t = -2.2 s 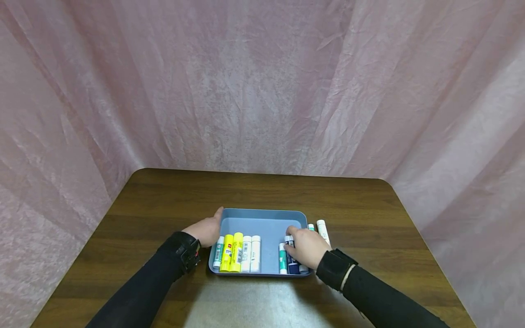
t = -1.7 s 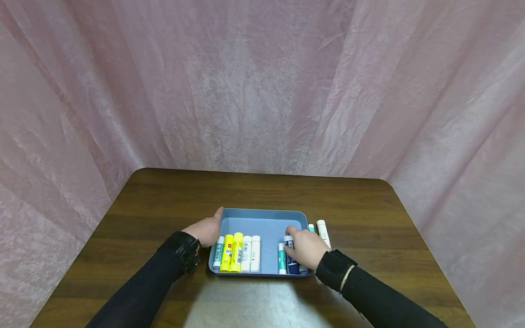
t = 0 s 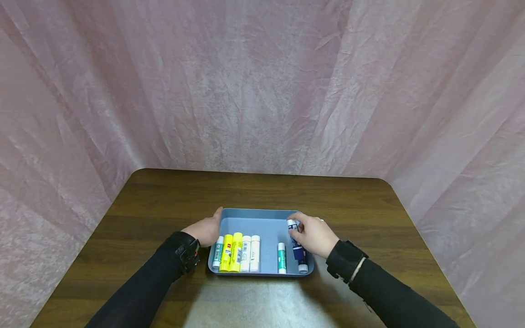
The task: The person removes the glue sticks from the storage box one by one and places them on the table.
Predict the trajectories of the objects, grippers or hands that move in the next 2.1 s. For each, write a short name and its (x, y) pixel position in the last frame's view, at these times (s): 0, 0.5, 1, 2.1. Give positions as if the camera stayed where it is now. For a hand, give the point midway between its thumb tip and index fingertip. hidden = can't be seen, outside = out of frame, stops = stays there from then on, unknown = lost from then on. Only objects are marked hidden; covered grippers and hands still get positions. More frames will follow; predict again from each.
dark blue glue stick with white end: (296, 240) (300, 231) (305, 225) (320, 220)
right hand: (286, 226) (291, 217) (297, 212) (312, 206)

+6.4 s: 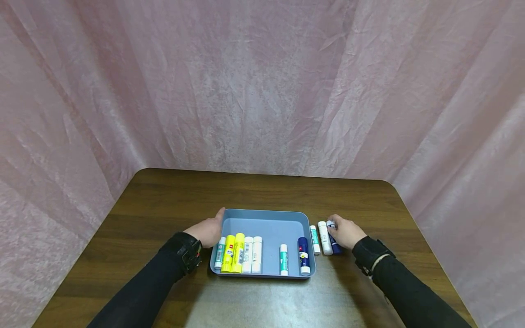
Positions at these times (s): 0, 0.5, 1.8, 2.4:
right hand: (325, 225) (325, 225) (324, 223) (323, 213)

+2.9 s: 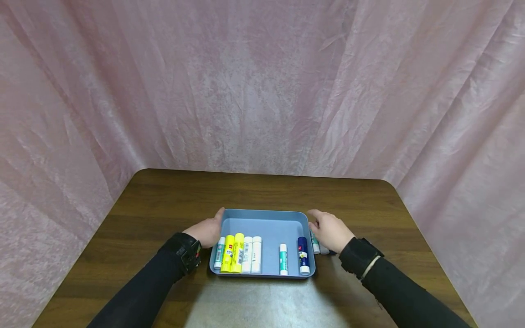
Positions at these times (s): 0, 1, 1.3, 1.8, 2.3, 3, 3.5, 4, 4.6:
right hand: (306, 219) (294, 236) (294, 239) (293, 242) (291, 245) (290, 248) (289, 249) (289, 247) (290, 244)

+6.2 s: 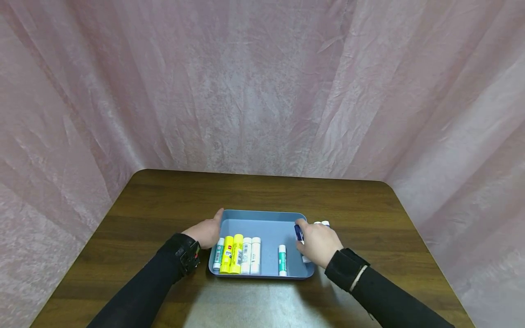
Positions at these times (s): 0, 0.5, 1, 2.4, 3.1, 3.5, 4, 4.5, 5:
dark blue glue stick with red logo: (302, 243) (306, 240) (310, 237) (326, 233) (331, 231) (335, 230) (338, 231) stops
right hand: (294, 234) (298, 231) (301, 227) (317, 223) (323, 221) (326, 220) (329, 221) (332, 223) (332, 225)

